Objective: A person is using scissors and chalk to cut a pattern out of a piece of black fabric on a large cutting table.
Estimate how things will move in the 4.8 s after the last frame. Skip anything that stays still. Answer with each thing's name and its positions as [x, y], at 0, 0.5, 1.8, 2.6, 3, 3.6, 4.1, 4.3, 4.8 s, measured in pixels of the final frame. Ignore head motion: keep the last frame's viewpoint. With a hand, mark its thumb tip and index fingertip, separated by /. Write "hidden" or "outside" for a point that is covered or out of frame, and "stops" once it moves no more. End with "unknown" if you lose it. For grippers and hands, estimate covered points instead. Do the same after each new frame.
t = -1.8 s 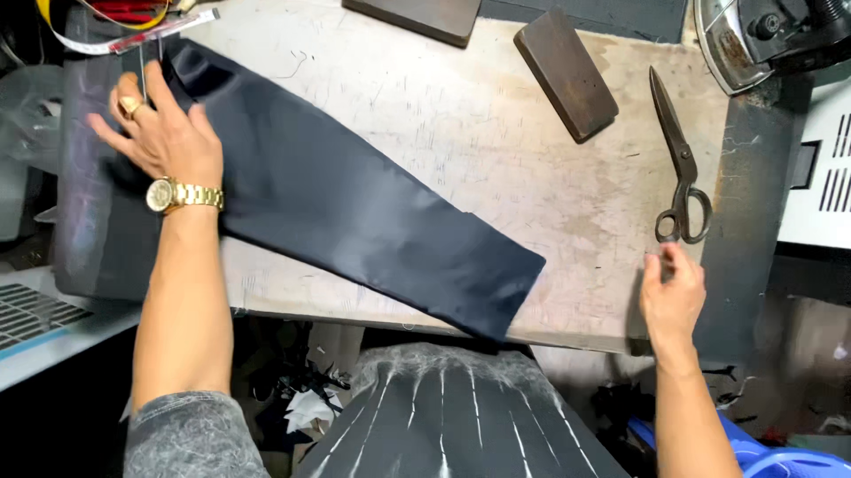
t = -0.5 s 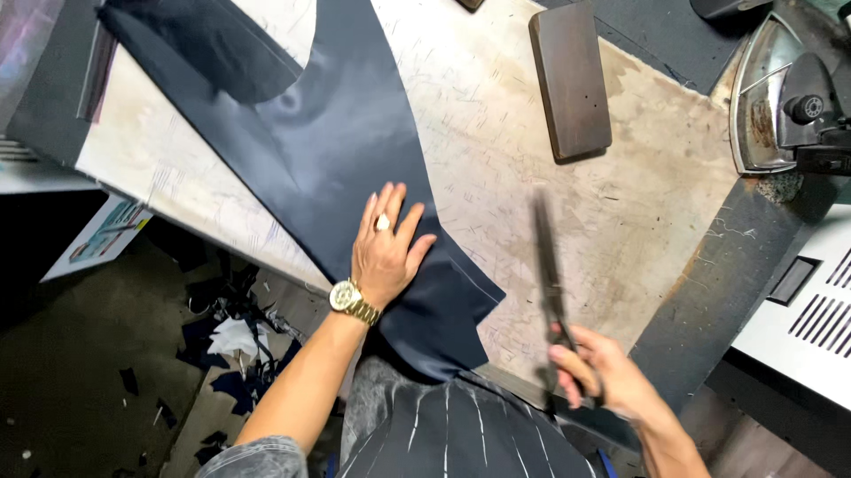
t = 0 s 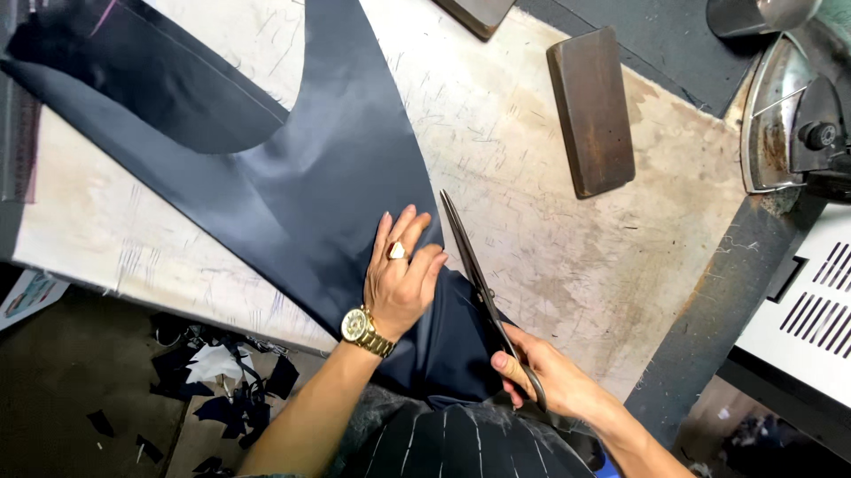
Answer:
dark satin fabric piece: [319, 186] [313, 190] [314, 185] [298, 189] [284, 174] [279, 167] stops
large tailor's scissors: [488, 303] [453, 262] [443, 216] [478, 226] [452, 216] [426, 177] [426, 177] [423, 169] [419, 158]
left hand: [442, 252]/[436, 252] [443, 251]/[437, 252] [441, 252]/[438, 252] [437, 196]/[412, 162] [412, 165]/[402, 166] stops
right hand: [487, 352]/[484, 358] [455, 333]/[449, 325] [444, 287]/[443, 281] [484, 291]/[497, 310] [462, 287]/[473, 303] [436, 259]/[448, 274] [435, 259]/[439, 270] [439, 253]/[452, 270] [421, 242]/[426, 233]

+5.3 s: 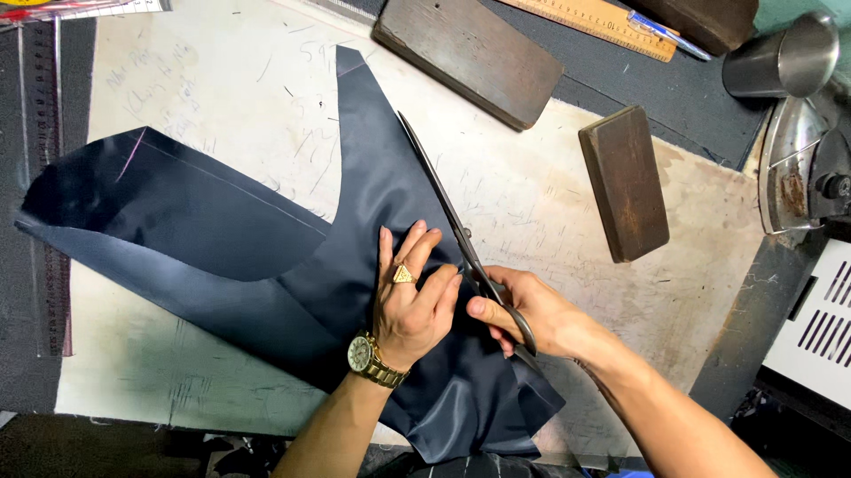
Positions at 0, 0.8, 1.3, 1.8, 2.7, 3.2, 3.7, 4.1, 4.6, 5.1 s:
dark satin fabric piece: [328, 281] [349, 308] [344, 361] [308, 336] [262, 317] [258, 313] [256, 307] [259, 304] stops
large tailor's scissors: [463, 239] [507, 279] [560, 346] [524, 344] [496, 332] [459, 318] [462, 313] [429, 294] [433, 291] [424, 281]
left hand: [458, 271]/[454, 268] [406, 207]/[366, 170] [240, 459]/[198, 454] [455, 325]/[437, 327] [440, 363]/[442, 357] [441, 356]/[440, 353] [438, 358]/[442, 353] [435, 361]/[441, 360] stops
right hand: [465, 305]/[463, 295] [509, 339]/[503, 319] [566, 397]/[581, 398] [549, 398]/[539, 384] [526, 401]/[512, 371] [481, 385]/[478, 361] [489, 384]/[477, 353] [452, 364]/[459, 347] [459, 362]/[452, 337] [444, 351]/[444, 322]

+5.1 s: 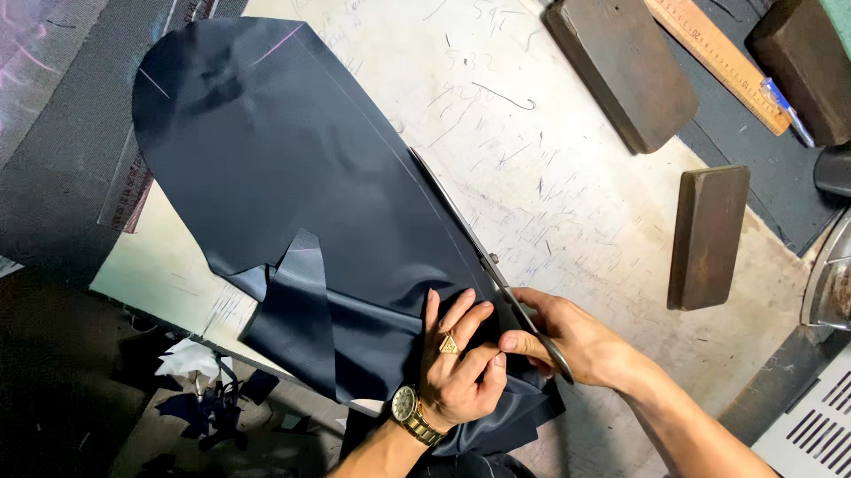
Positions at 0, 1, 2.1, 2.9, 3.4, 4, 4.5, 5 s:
dark satin fabric piece: [335, 239] [317, 231] [308, 213] [309, 213] [308, 217] [387, 289] [424, 367] [398, 404]
large tailor's scissors: [491, 268] [484, 266] [445, 201] [424, 171] [418, 153] [681, 406] [687, 442] [687, 442]
left hand: [497, 353]/[498, 348] [422, 228]/[422, 231] [417, 228]/[418, 229] [413, 226]/[416, 230] [418, 227]/[418, 230] [423, 226]/[420, 224] [426, 363]/[427, 356] outside
right hand: [501, 341]/[493, 315] [508, 336]/[494, 330] [466, 275]/[450, 255] [447, 244]/[438, 238] [436, 222]/[428, 215] [627, 420]/[641, 434] [556, 469]/[623, 461] [405, 429]/[400, 435]

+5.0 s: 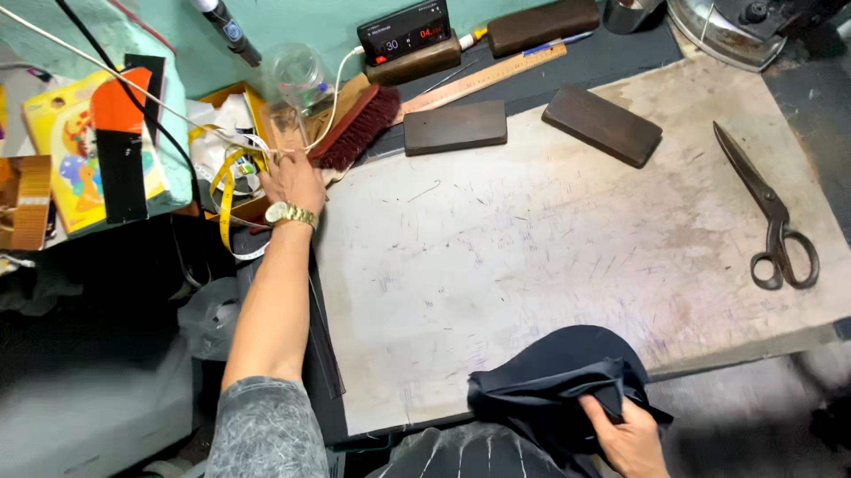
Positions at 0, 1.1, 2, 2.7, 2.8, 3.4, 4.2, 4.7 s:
dark satin fabric piece: [565, 388] hidden hidden hidden hidden [436, 250] [398, 239] [398, 239]
large tailor's scissors: [771, 212] [771, 212] [771, 212] [771, 212] [771, 212] [771, 212] [771, 212] [833, 220]
red hand brush: [352, 130] [392, 257] [418, 187] [531, 463] [491, 311] [485, 427] [522, 159] [668, 149]
dark rectangular weight block: [601, 126] [601, 126] [601, 126] [601, 126] [601, 126] [601, 126] [616, 81] [613, 75]
left hand: [316, 168]/[302, 160] [356, 306]/[361, 292] [411, 236]/[407, 236] [465, 422]/[472, 407] [421, 342]/[427, 330] [465, 411]/[463, 404] [501, 221]/[487, 208] [624, 235]/[614, 226]

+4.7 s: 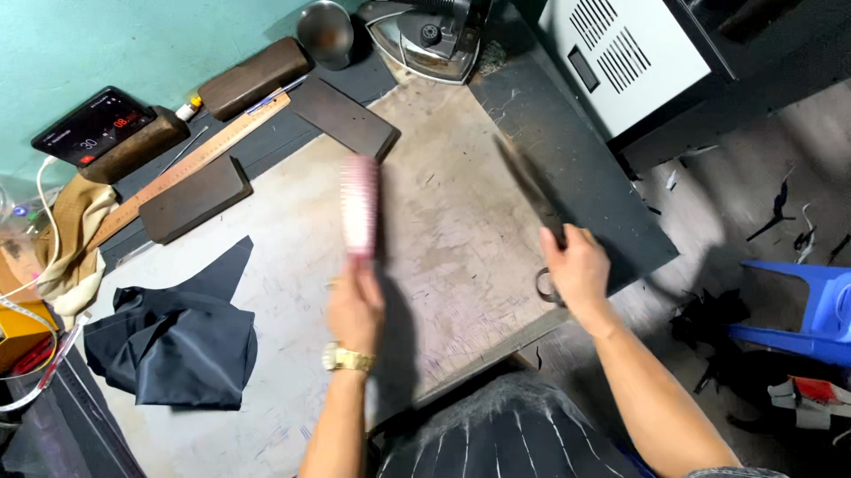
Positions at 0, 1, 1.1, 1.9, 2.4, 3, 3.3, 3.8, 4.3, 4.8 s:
dark satin fabric piece: [173, 339] [173, 339] [173, 339] [173, 339] [173, 339] [173, 339] [173, 339] [185, 348] [235, 348] [292, 312]
large tailor's scissors: [545, 219] [804, 312] [811, 326] [789, 270] [605, 173] [547, 160] [551, 189] stops
red hand brush: [359, 212] [632, 305] [484, 215] [514, 156] [398, 254] [82, 432] [85, 416] stops
left hand: [375, 284]/[370, 274] [566, 310]/[569, 302] [461, 294]/[461, 279] [505, 220]/[499, 209] [405, 329]/[399, 315] outside [130, 414]/[116, 413] [232, 407]/[231, 402] [231, 409]/[231, 405] [358, 385]/[346, 359]
right hand: [542, 234]/[559, 241] [786, 331]/[790, 369] [791, 337]/[791, 370] [771, 289]/[773, 290] [603, 189]/[625, 210] [545, 188]/[563, 173] [385, 269]/[392, 255] [255, 334]/[275, 328] [311, 365]/[311, 349] [393, 382]/[396, 361]

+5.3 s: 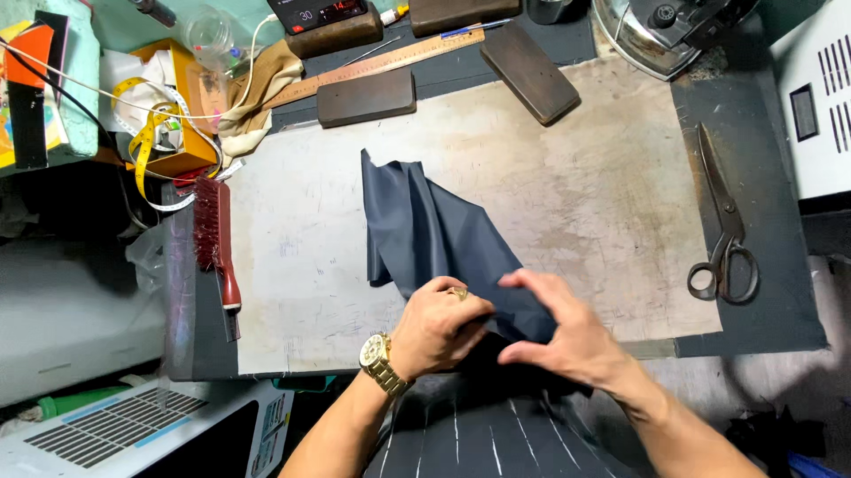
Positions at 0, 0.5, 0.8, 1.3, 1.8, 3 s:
dark satin fabric piece: [452, 252] [542, 269] [627, 280] outside outside outside
left hand: [484, 324]/[491, 312] [446, 244]/[452, 235] [550, 236]/[567, 200] outside outside outside
right hand: [508, 346]/[512, 278] [599, 236]/[583, 217] [711, 232]/[707, 224] outside outside outside

